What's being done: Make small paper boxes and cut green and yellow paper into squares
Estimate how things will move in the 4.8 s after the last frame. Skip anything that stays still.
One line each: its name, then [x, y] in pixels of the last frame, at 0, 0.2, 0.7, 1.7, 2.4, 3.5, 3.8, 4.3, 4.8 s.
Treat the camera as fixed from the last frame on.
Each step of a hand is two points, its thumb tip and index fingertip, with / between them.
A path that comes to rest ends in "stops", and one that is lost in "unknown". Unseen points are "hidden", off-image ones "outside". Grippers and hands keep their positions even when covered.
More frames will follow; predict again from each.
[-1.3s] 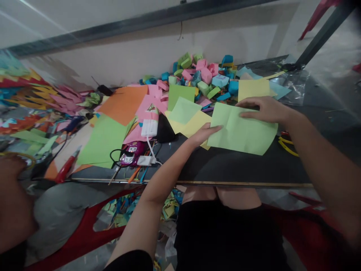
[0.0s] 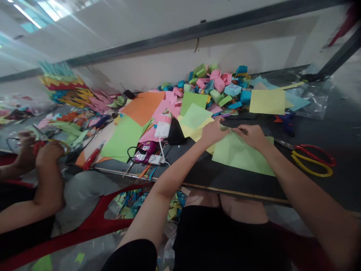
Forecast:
large light green paper sheet: [243, 153] [242, 154] [240, 131] [233, 120] [236, 127] [238, 145] stops
right hand: [234, 128]/[237, 135] [234, 131]/[235, 134] [251, 116]/[260, 114] [258, 110]/[257, 124] [237, 102]/[239, 96] [230, 125]/[229, 127] [228, 124]/[227, 128] stops

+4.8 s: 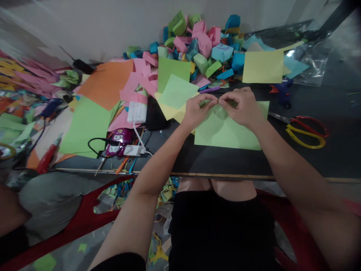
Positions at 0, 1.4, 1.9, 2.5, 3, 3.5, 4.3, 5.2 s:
large light green paper sheet: [230, 126] [231, 125] [228, 123] [227, 122] [230, 118] [223, 122] [223, 125] [226, 124]
left hand: [216, 100]/[214, 103] [216, 100]/[214, 100] [208, 98]/[207, 104] [209, 96]/[209, 102] [206, 96]/[207, 100] [201, 98]/[202, 102] [202, 97]/[194, 111] [203, 97]/[194, 114]
right hand: [217, 99]/[217, 104] [219, 100]/[219, 105] [226, 95]/[241, 107] [228, 91]/[246, 104] [240, 93]/[247, 92] [239, 101]/[243, 107] [247, 97]/[245, 107] [251, 93]/[249, 107]

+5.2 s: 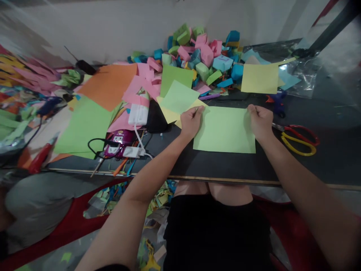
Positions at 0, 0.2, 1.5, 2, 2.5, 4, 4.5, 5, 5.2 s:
large light green paper sheet: [225, 129] [226, 131] [224, 130] [224, 129] [226, 129] [225, 120] [228, 117] [223, 111] [223, 111]
left hand: [204, 103]/[195, 119] [204, 104]/[198, 119] [207, 108]/[204, 112] [206, 107]/[205, 113] [206, 107]/[205, 112] [203, 97]/[190, 114] [207, 102]/[194, 115] [199, 99]/[189, 114] [199, 98]/[190, 113]

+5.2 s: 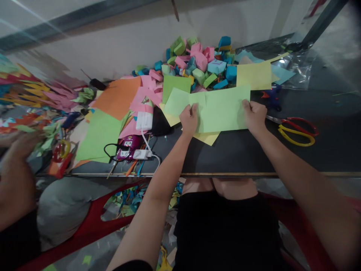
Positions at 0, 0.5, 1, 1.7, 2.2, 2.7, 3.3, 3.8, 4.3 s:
large light green paper sheet: [220, 110] [221, 110] [221, 110] [230, 105] [229, 103] [228, 102] [244, 101] [234, 107] [224, 112]
left hand: [196, 100]/[190, 115] [196, 100]/[189, 116] [195, 100]/[188, 116] [212, 108]/[203, 109] [189, 104]/[195, 113] [189, 105]/[199, 114] [202, 109]/[200, 104] [198, 117]/[194, 91] [222, 104]/[212, 96]
right hand: [241, 99]/[251, 112] [241, 99]/[251, 113] [243, 97]/[253, 113] [261, 94]/[260, 105] unknown

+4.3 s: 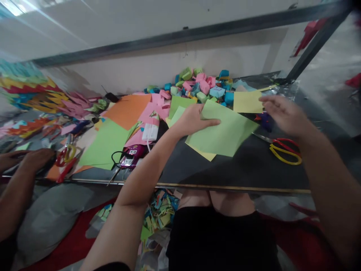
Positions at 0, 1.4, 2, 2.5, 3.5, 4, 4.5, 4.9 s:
large light green paper sheet: [222, 130] [218, 119] [224, 129] [214, 126] stops
left hand: [220, 124]/[213, 116] [213, 125]/[217, 124] [215, 129]/[217, 126] [214, 126]/[214, 124] [206, 127]/[208, 129] [200, 127]/[201, 127] [212, 129]/[212, 125] [211, 127]/[215, 126]

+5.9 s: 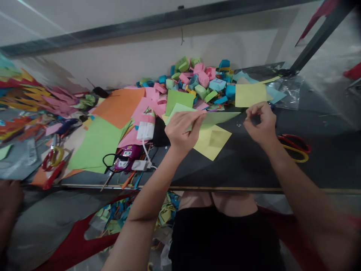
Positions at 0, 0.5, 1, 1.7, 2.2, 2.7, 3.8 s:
large light green paper sheet: [213, 118] [215, 112] [226, 143] [214, 131] [216, 131] [221, 124] [212, 141]
left hand: [204, 117]/[207, 115] [218, 102]/[219, 98] [228, 120]/[215, 117] [221, 113]/[216, 115] [221, 102]/[218, 107] [222, 103]/[219, 106] [220, 114]/[213, 120]
right hand: [240, 120]/[249, 116] [204, 118]/[211, 91] [228, 117]/[224, 123] [222, 113]/[223, 106] [219, 104]/[223, 106] [218, 104]/[223, 105] [220, 113]/[222, 117]

